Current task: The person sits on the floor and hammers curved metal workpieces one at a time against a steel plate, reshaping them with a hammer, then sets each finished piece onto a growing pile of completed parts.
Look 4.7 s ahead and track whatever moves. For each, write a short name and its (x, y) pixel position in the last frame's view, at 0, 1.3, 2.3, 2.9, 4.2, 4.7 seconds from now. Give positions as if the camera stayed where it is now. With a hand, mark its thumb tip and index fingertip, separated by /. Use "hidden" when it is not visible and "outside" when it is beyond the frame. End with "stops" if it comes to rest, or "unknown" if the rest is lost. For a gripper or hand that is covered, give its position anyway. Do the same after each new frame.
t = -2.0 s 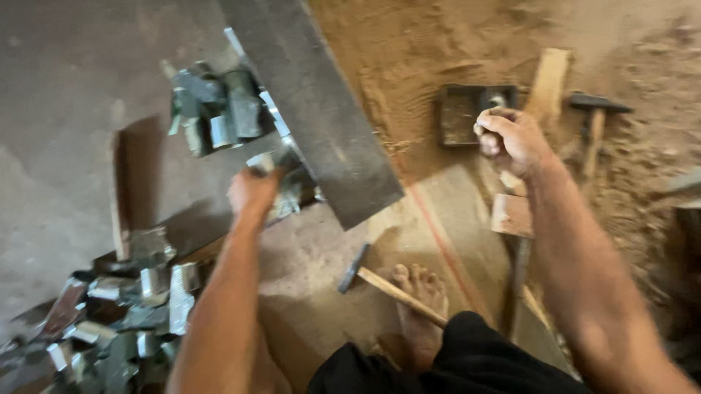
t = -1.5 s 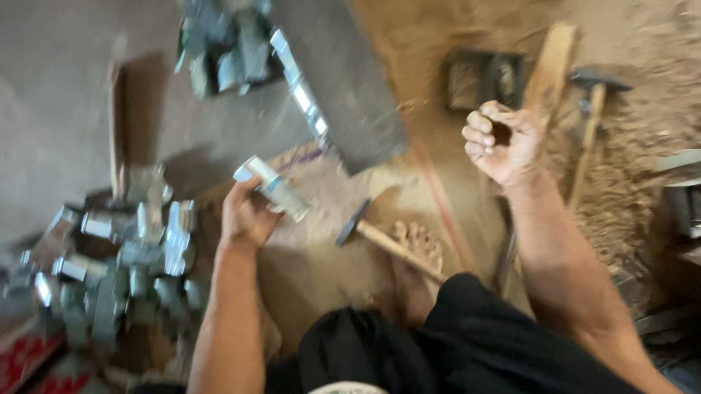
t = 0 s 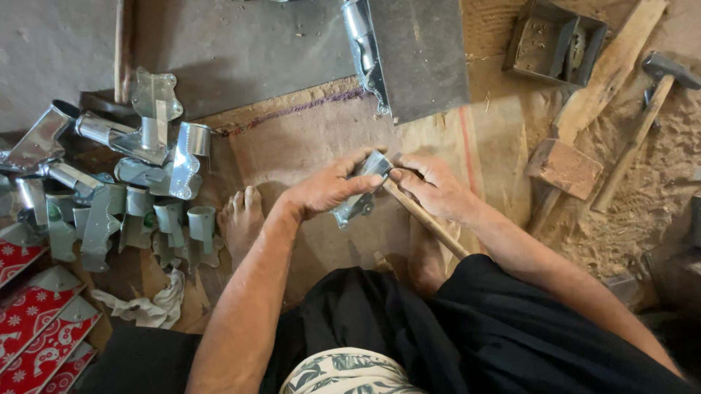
wooden-handled cross-peen hammer: (422, 217) (454, 195) (453, 152) (503, 120) (566, 232) (394, 207)
shiny silver curved metal workpiece: (364, 188) (377, 138) (371, 139) (373, 143) (377, 147) (163, 226)
left hand: (380, 181)/(384, 147) (400, 146)/(393, 98) (400, 147)/(394, 101) (398, 146)/(391, 104) (397, 144)/(391, 101) (206, 155)/(200, 138)
right hand: (396, 174)/(396, 176) (474, 218)/(484, 229) (468, 185)/(485, 182) (499, 174)/(499, 179) (484, 167)/(494, 163) (430, 216)/(429, 215)

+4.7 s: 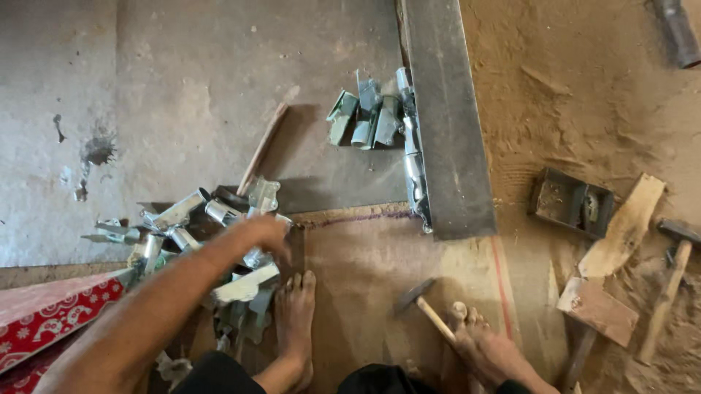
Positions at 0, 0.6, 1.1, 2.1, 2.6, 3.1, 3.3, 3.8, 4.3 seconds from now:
wooden-handled cross-peen hammer: (435, 317) (465, 327) (465, 327) (465, 327) (465, 327) (465, 327) (449, 313) (481, 316) (485, 275)
grey-green curved metal workpiece: (342, 116) (353, 109) (318, 199) (413, 265) (426, 281) (418, 279) (415, 279) (427, 263) (425, 261)
left hand: (286, 247)/(284, 234) (353, 110)/(340, 98) (317, 182)/(319, 179) (416, 247)/(424, 237) (439, 286)/(440, 244) (430, 283)/(429, 242) (427, 277)/(425, 236) (438, 264)/(433, 232) (439, 264)/(433, 232)
right hand: (468, 339)/(467, 339) (486, 292)/(478, 291) (445, 245)/(447, 241) (411, 289)/(430, 234) (449, 274)/(441, 270) (455, 288)/(453, 271) (455, 335)/(461, 310) (497, 347)/(515, 349) (502, 311)/(519, 319)

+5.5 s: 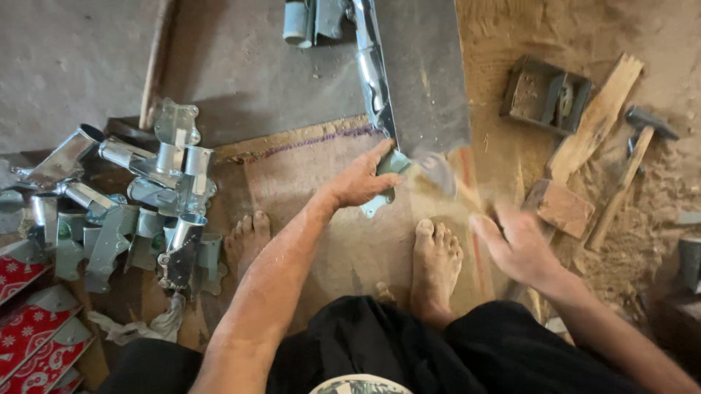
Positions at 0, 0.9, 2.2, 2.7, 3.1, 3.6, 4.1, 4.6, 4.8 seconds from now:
wooden-handled cross-peen hammer: (462, 190) (595, 134) (415, 242) (427, 247) stops
grey-green curved metal workpiece: (387, 180) (386, 177) hidden (85, 192) stops
grey-green curved metal workpiece: (298, 22) (298, 22) (298, 22) outside (193, 3) (296, 132) (382, 203) stops
grey-green curved metal workpiece: hidden outside outside outside (243, 16) (275, 55) stops
left hand: (401, 180)/(402, 157) (396, 176)/(395, 143) (253, 37)/(226, 2) (274, 30)/(246, 9) (153, 34)/(148, 7) (291, 122)/(293, 86) (389, 196)/(398, 164) (402, 216)/(408, 161) (404, 215)/(408, 159)
right hand: (480, 223)/(495, 225) (528, 195)/(534, 199) (433, 234)/(424, 238) (453, 182)/(447, 178) (406, 161)/(408, 154) (399, 165)/(408, 158) (402, 200)/(400, 196) (410, 198)/(401, 198) (408, 193)/(406, 197)

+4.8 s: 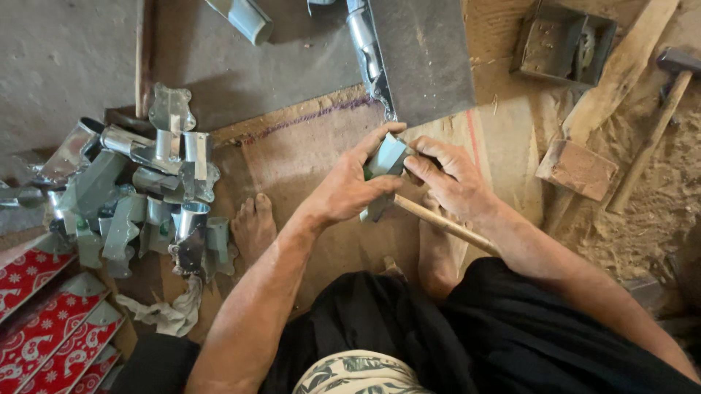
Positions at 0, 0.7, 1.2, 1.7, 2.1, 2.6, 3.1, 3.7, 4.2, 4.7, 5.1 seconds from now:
wooden-handled cross-peen hammer: (436, 219) (436, 219) (428, 214) (457, 202) (451, 155) (457, 151) (472, 155) (464, 140) (459, 156) (454, 144) (452, 150)
grey-green curved metal workpiece: (383, 173) (380, 179) (387, 169) (389, 153) (388, 152) (388, 148) (390, 146) (388, 147) stops
left hand: (403, 185)/(405, 126) (400, 185)/(400, 132) (401, 163)/(389, 118) (404, 152)/(394, 111) (406, 150)/(399, 108) (405, 149)/(400, 106) (405, 146)/(402, 104) (405, 144)/(400, 102) (405, 144)/(399, 103) (401, 144)/(396, 107) (400, 145)/(391, 109)
right hand: (409, 162)/(407, 166) (410, 169)/(399, 147) (430, 228)/(444, 210) (471, 218)/(480, 222) (472, 183)/(491, 188) (471, 178)/(491, 179) (476, 171)/(493, 172) (478, 173)/(492, 170) (476, 178)/(492, 178) (473, 177)/(490, 177) (467, 177)/(485, 186)

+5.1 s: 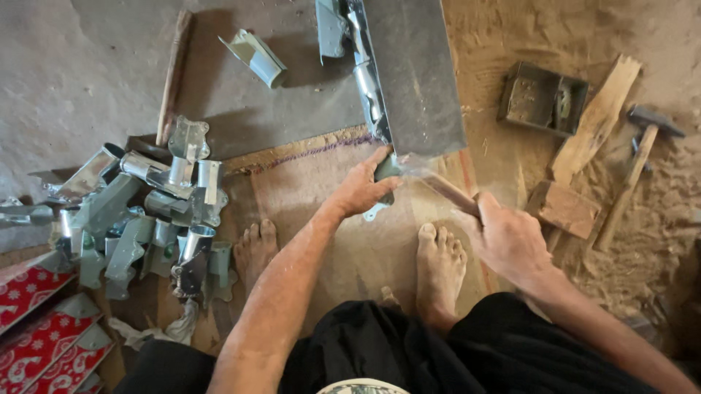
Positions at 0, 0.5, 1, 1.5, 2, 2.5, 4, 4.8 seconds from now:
wooden-handled cross-peen hammer: (447, 189) (451, 191) (457, 148) (478, 150) (472, 208) (452, 167) (429, 249) (429, 249)
grey-green curved metal workpiece: (383, 182) (383, 183) (386, 182) (388, 182) (386, 180) (386, 182) (135, 111) (141, 128)
grey-green curved metal workpiece: (256, 59) (256, 59) (256, 59) (256, 59) (256, 59) (256, 59) (256, 59) (261, 99)
left hand: (399, 183)/(392, 151) (400, 180)/(392, 143) (397, 181)/(389, 143) (399, 180)/(395, 147) (396, 180)/(388, 145) (397, 181)/(392, 143) (212, 123)/(175, 108) (276, 86)/(261, 77)
right hand: (460, 214)/(477, 224) (460, 199)/(480, 200) (474, 176)/(481, 196) (476, 184)/(495, 186) (466, 185)/(467, 182) (462, 190)/(481, 194) (457, 240)/(455, 239) (429, 169)/(425, 166)

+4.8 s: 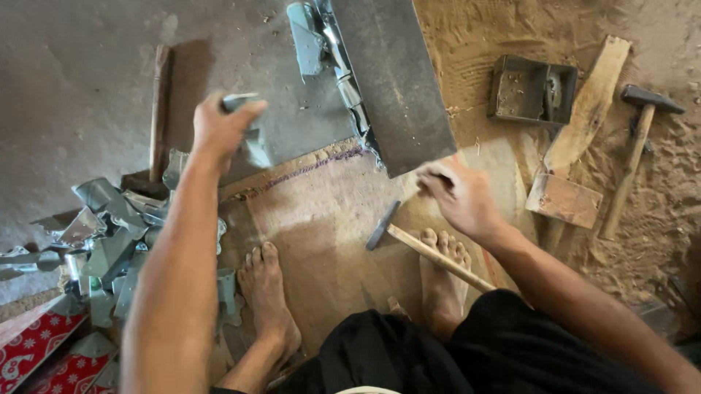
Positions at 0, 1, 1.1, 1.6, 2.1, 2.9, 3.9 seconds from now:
wooden-handled cross-peen hammer: (429, 253) (429, 253) (429, 253) (429, 253) (424, 252) (419, 252) (451, 206)
grey-green curved metal workpiece: (248, 126) (368, 221) (376, 222) (383, 222) (379, 229) (377, 221) (381, 198)
left hand: (260, 112)/(245, 104) (373, 214)/(375, 175) (379, 217)/(384, 178) (398, 211)/(385, 172) (398, 222)/(391, 180) (393, 210)/(380, 172) (399, 190)/(383, 158)
right hand: (422, 178)/(418, 176) (406, 202)/(402, 188) (401, 213)/(398, 201) (385, 245)/(392, 197) (383, 246)/(390, 205) (433, 264)/(441, 241) (473, 229)/(491, 229)

